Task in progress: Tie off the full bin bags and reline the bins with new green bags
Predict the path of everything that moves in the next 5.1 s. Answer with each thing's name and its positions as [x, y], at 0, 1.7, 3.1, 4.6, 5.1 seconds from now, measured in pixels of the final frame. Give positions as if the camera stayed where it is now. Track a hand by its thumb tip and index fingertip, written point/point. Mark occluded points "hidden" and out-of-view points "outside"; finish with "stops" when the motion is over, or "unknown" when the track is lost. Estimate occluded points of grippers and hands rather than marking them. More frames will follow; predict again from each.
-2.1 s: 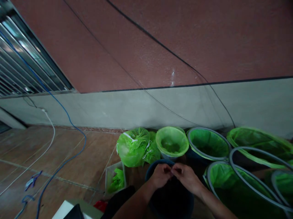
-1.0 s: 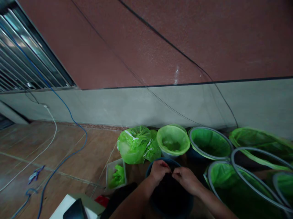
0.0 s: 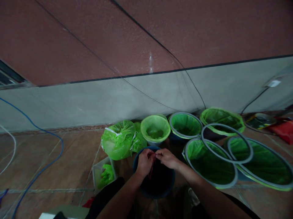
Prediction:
black bin bag: [156, 175] [155, 182] [157, 177] [157, 160] [142, 143]
left hand: [153, 155]/[155, 156] [153, 174]/[154, 171] [156, 170]/[158, 168] [142, 145]/[139, 144] [121, 140]/[117, 138]
right hand: [156, 156]/[155, 160] [162, 178]/[153, 164] [157, 163]/[156, 169] [162, 143]/[160, 144] [151, 130]/[152, 130]

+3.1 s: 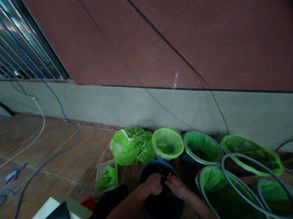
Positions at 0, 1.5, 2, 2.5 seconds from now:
black bin bag: [164, 198] [167, 177] [156, 155] [130, 131]
left hand: [164, 188]/[166, 186] [153, 156]/[149, 154] [135, 146]/[131, 143] [125, 133]/[123, 131]
right hand: [166, 181]/[164, 187] [176, 160]/[173, 160] [167, 143]/[167, 143] [139, 135]/[137, 136]

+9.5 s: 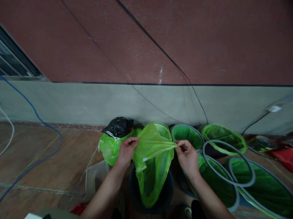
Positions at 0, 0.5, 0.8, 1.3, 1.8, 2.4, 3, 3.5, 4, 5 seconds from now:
green bin bag: [153, 161] [154, 156] [151, 149] [154, 160] [150, 158] [152, 156] [155, 153] [154, 150] [161, 152] [161, 154]
left hand: [140, 142]/[140, 140] [141, 141]/[135, 132] [160, 156]/[158, 148] [140, 145]/[145, 142] [129, 138]/[132, 136] [146, 150]/[150, 152] [138, 150]/[144, 150] [145, 153]/[153, 150] [138, 146]/[145, 138] [139, 145]/[144, 139]
right hand: [176, 147]/[178, 147] [179, 144]/[176, 142] [171, 146]/[169, 146] [173, 147]/[170, 146] [176, 147]/[174, 142] [166, 150]/[161, 147] [171, 147]/[169, 144] [161, 151]/[159, 152] [182, 143]/[183, 144] [173, 148]/[171, 143]

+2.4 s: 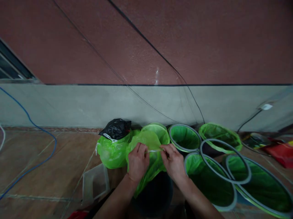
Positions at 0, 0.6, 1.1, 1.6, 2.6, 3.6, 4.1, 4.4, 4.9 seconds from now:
green bin bag: [149, 158] [152, 155] [151, 152] [159, 153] [159, 155] [149, 164] [150, 168] [155, 165] [153, 162]
left hand: [144, 151]/[148, 154] [136, 152]/[141, 152] [143, 155]/[151, 151] [135, 148]/[142, 140] [136, 147]/[141, 141] [129, 147]/[132, 142] [136, 153]/[141, 145] [133, 146]/[136, 147] [128, 147]/[131, 146]
right hand: [163, 151]/[159, 148] [168, 148]/[166, 145] [159, 152]/[157, 153] [179, 143]/[180, 145] [171, 149]/[168, 144] [166, 156]/[165, 145] [168, 154]/[167, 153] [181, 151]/[181, 153] [183, 150]/[180, 148]

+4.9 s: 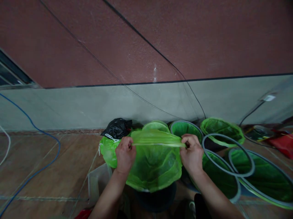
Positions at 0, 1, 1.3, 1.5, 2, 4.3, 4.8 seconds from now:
green bin bag: [155, 160] [161, 141] [160, 135] [162, 138] [166, 145] [172, 145] [176, 141]
left hand: [129, 146]/[132, 145] [123, 144]/[125, 138] [118, 143]/[119, 138] [119, 143]/[122, 138] unknown
right hand: [184, 147]/[182, 145] [192, 145]/[188, 139] [200, 143]/[198, 135] [204, 141]/[203, 135] [208, 141]/[207, 133] [197, 139]/[196, 136] unknown

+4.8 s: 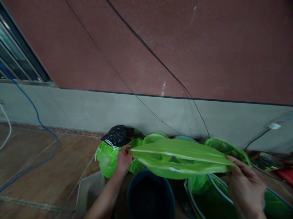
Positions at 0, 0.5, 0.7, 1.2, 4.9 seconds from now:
green bin bag: [179, 158] [179, 162] [179, 158] [167, 154] [162, 180]
left hand: [131, 151]/[132, 147] [129, 144]/[130, 142] [125, 142]/[125, 138] [127, 145]/[128, 141] [129, 154]/[127, 149]

